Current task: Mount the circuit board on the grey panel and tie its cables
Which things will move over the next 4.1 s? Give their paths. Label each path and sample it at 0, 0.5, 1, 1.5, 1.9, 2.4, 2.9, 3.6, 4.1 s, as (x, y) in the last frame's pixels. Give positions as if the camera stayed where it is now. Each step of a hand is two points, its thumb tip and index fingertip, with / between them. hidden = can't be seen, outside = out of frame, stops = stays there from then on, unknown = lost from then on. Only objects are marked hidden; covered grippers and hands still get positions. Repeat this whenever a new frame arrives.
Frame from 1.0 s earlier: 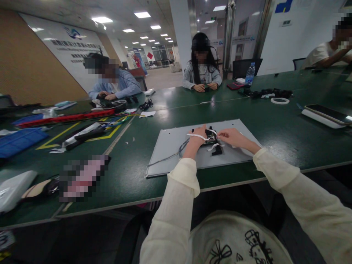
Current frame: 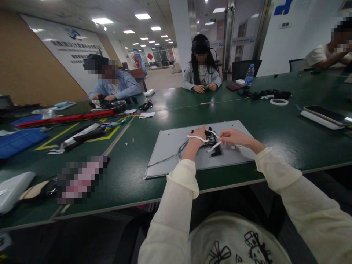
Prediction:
white tape strip: (197, 137) (193, 136) (193, 149) (198, 154) (200, 153) (195, 153) (192, 153) (184, 138) (181, 145)
white tape strip: (215, 146) (215, 133) (216, 141) (217, 146) (216, 146) stops
left hand: (204, 135)/(206, 127) (212, 124)/(215, 129) (213, 141)/(209, 149) (212, 146)/(210, 151) (213, 148)/(209, 151) (205, 149)/(202, 151) (206, 152)/(202, 154) (182, 157)/(184, 148) (180, 158)/(185, 149)
right hand: (219, 141)/(220, 142) (220, 130)/(216, 127) (223, 138)/(219, 135) (222, 142)/(219, 139) (221, 145)/(220, 140) (226, 141)/(220, 135) (208, 161)/(200, 161) (188, 141)/(188, 141) (188, 152)/(186, 151)

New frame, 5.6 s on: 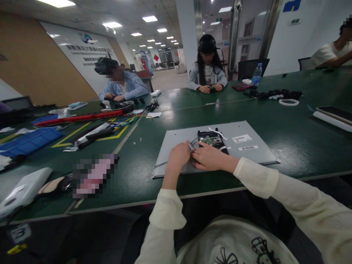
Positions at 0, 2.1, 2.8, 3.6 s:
grey panel: (213, 148) (213, 148) (214, 147) (264, 127)
white tape strip: (191, 147) (191, 147) (251, 111) (251, 111)
left hand: (187, 148)/(189, 143) (199, 152)/(187, 134) (187, 143)/(182, 131) (190, 147)/(189, 135)
right hand: (193, 165)/(195, 159) (172, 220)/(149, 228) (219, 169)/(208, 153) (236, 128)/(239, 124)

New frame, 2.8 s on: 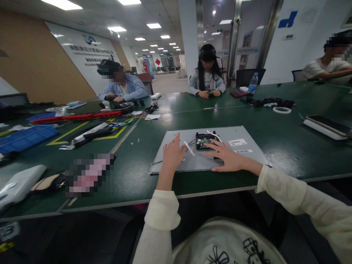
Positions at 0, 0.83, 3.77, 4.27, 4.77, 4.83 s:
grey panel: (209, 150) (257, 132) (273, 132) stops
circuit board in black bracket with cables: (207, 142) (207, 142) hidden (263, 123) (260, 122) (259, 121)
left hand: (184, 145)/(179, 133) (187, 149)/(186, 138) (189, 152)/(191, 149) stops
right hand: (213, 171)/(204, 155) (232, 133)/(235, 129) unknown

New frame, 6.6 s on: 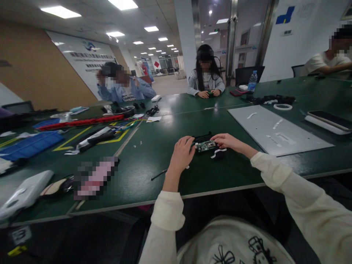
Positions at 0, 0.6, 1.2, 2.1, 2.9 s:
white tape strip: (218, 152) (218, 152) (218, 151) (219, 140) (217, 144)
left hand: (194, 147)/(196, 140) (197, 150)/(199, 144) (197, 151)/(200, 147) (217, 142)/(216, 148) (216, 144)/(214, 153)
right hand: (215, 142)/(211, 141) (216, 141)/(213, 139) (220, 145)/(224, 147) (220, 137)/(218, 136) (219, 145)/(224, 148)

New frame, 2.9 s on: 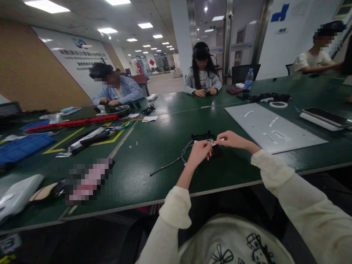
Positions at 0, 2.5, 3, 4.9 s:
white tape strip: (248, 113) (248, 113) (248, 113) (219, 112)
white tape strip: (214, 143) hidden hidden (195, 146)
white tape strip: (273, 121) (182, 145) (187, 143) (189, 147)
right hand: (216, 144)/(221, 147) (189, 142)/(186, 144) (195, 148)/(191, 140) (219, 110)/(218, 112)

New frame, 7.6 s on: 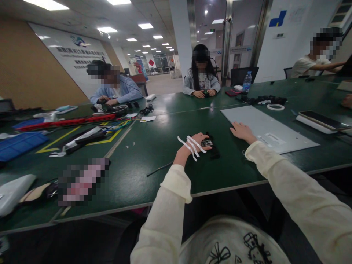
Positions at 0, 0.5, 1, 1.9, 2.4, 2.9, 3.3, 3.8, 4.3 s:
grey panel: (265, 128) (256, 133) (238, 146) (207, 152) stops
white tape strip: (197, 144) (196, 146) (197, 145) (199, 143) (181, 140) (156, 153) (161, 162) (158, 166) (159, 167)
white tape strip: (193, 147) (192, 149) (193, 148) (195, 146) (177, 144) (150, 156) (155, 166) (154, 171) (154, 172)
white tape strip: (188, 146) (185, 147) (186, 146) (188, 145) (169, 146) (142, 159) (149, 169) (146, 175) (147, 176)
right hand: (231, 129)/(232, 124) (222, 139)/(223, 131) (213, 171)/(205, 158) (221, 188)/(203, 184) (222, 175)/(206, 164) (222, 139)/(216, 128) (207, 138)/(205, 128) stops

